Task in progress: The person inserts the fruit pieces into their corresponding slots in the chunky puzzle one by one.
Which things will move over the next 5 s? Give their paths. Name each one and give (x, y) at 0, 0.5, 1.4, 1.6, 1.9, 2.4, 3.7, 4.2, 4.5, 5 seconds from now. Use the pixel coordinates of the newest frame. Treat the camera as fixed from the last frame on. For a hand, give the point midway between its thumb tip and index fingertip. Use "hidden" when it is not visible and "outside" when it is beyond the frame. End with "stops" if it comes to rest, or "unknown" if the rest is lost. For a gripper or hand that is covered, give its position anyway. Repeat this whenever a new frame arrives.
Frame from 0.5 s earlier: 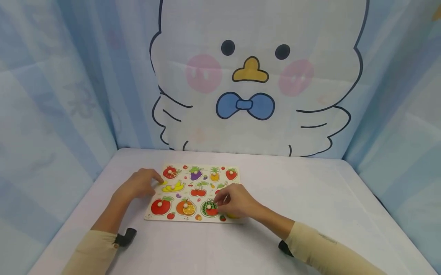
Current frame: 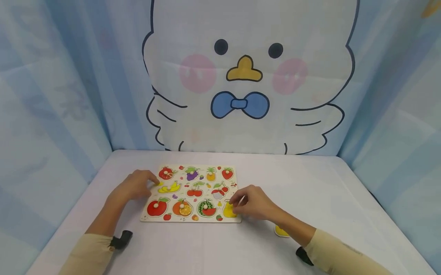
yellow pear puzzle piece: (282, 231) (282, 231) (282, 231) (282, 231) (282, 227) (281, 226) (260, 217) (244, 209) (235, 208) (231, 209)
right hand: (233, 207) (258, 210) (282, 224) (283, 226) (282, 226) (281, 225) (260, 214) (245, 207) (237, 206) (231, 207)

